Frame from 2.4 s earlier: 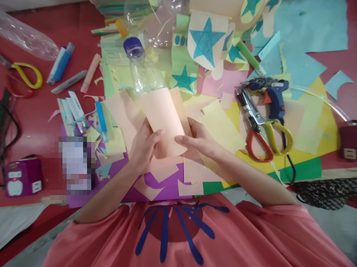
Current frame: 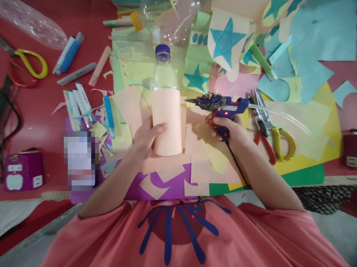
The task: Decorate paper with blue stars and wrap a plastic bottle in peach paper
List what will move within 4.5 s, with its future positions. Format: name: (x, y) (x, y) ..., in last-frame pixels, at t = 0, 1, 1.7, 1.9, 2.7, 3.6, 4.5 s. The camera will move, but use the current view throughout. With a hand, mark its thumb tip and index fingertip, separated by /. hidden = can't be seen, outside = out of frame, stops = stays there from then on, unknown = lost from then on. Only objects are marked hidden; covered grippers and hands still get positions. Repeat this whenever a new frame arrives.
plastic bottle wrapped in peach paper: (166, 105) (167, 104) (164, 102) (164, 102) (157, 98) (148, 91) (133, 87)
blue hot glue gun: (224, 108) (222, 108) (222, 109) (221, 109) (216, 114) (211, 118) (207, 124)
left hand: (166, 125)/(164, 117) (168, 127)/(166, 115) (166, 126)/(166, 114) (166, 125)/(166, 115) (163, 121)/(162, 108) (155, 116)/(157, 105) (144, 106)/(142, 104)
right hand: (211, 120)/(211, 120) (209, 121)/(211, 125) (208, 123)/(211, 127) (207, 123)/(211, 128) (206, 128)/(211, 133) (204, 132)/(208, 134) (204, 137)/(200, 135)

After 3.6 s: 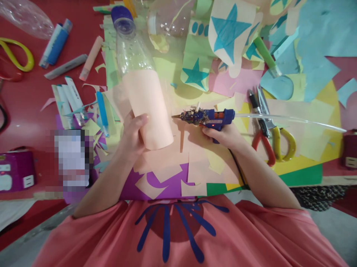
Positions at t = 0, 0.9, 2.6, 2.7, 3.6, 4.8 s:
plastic bottle wrapped in peach paper: (143, 88) (126, 82) (153, 93) (152, 94) (154, 94) (160, 102)
blue hot glue gun: (211, 118) (206, 123) (226, 107) (240, 103) (304, 110) (309, 109)
left hand: (151, 114)/(153, 103) (138, 104)/(137, 102) (156, 119)/(158, 106) (154, 118)/(157, 107) (156, 121)/(158, 108) (159, 119)/(171, 119)
right hand: (203, 131)/(207, 134) (203, 137)/(198, 134) (211, 120)/(210, 120) (228, 115)/(223, 118) (317, 99)/(310, 120) (179, 128)/(171, 110)

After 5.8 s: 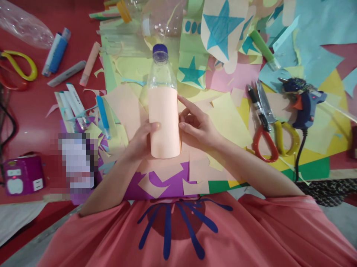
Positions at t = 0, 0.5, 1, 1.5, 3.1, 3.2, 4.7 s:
plastic bottle wrapped in peach paper: (163, 106) (165, 107) (156, 102) (142, 98) (155, 101) (163, 107) (117, 88)
left hand: (162, 122)/(174, 119) (163, 122)/(175, 120) (158, 118)/(169, 112) (144, 110)/(157, 107) (159, 121)/(165, 113) (164, 125)/(171, 118) (128, 100)/(136, 99)
right hand: (178, 125)/(172, 99) (179, 126)/(173, 97) (182, 128)/(179, 97) (186, 125)/(177, 104) (184, 129)/(166, 105) (185, 128)/(170, 100) (175, 151)/(165, 119)

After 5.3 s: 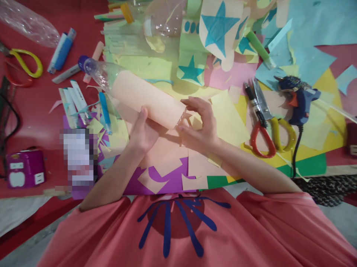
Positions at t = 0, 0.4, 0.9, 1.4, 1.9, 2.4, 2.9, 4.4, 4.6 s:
plastic bottle wrapped in peach paper: (137, 95) (138, 98) (139, 98) (170, 75) (173, 79) stops
long peach paper strip: (155, 152) (155, 152) (155, 152) (155, 152) (161, 138) (163, 136) (164, 121) (175, 128) (178, 131)
left hand: (147, 102)/(157, 98) (153, 104)/(149, 93) (155, 107)/(150, 94) (146, 105)/(139, 92) (161, 118)/(160, 99) (161, 117)/(153, 94) (156, 110)/(149, 88) (172, 121)/(166, 107) (176, 125)/(169, 111)
right hand: (176, 130)/(184, 100) (181, 123)/(192, 93) (184, 125)/(195, 89) (201, 96)/(208, 75) (205, 103)/(198, 101) (194, 106)/(184, 92) (172, 149)/(156, 152) (206, 101)/(209, 122) (199, 112)/(196, 114)

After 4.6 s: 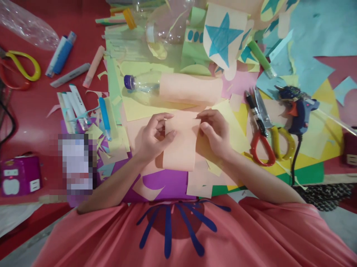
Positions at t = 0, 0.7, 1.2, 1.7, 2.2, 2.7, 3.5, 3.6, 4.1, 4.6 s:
long peach paper strip: (181, 142) (183, 144) (183, 144) (183, 144) (183, 144) (183, 144) (183, 144) (183, 144) (180, 158) (188, 126)
left hand: (178, 133)/(171, 119) (176, 127)/(172, 122) (173, 127)/(174, 121) (172, 126)/(174, 121) (174, 126)/(174, 117) (173, 126)/(175, 121) (173, 126)/(174, 116) (172, 126)/(176, 119) (179, 139)/(187, 137) (173, 137)/(174, 106)
right hand: (202, 122)/(198, 122) (191, 124)/(196, 131) (192, 123)/(197, 132) (192, 125)/(199, 131) (191, 124)/(199, 131) (191, 124)/(198, 132) (191, 124)/(198, 131) (191, 123)/(199, 131) (186, 138)/(188, 143) (213, 107)/(214, 118)

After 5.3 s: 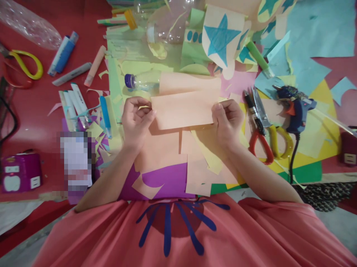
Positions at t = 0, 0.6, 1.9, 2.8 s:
long peach paper strip: (185, 110) (188, 107) (192, 106) (192, 104)
left hand: (158, 114)/(146, 105) (161, 114)/(159, 114) (166, 126)/(159, 102) (162, 119)/(161, 110)
right hand: (217, 104)/(215, 116) (221, 101)/(219, 114) (224, 99)/(221, 112) (225, 99)/(223, 111)

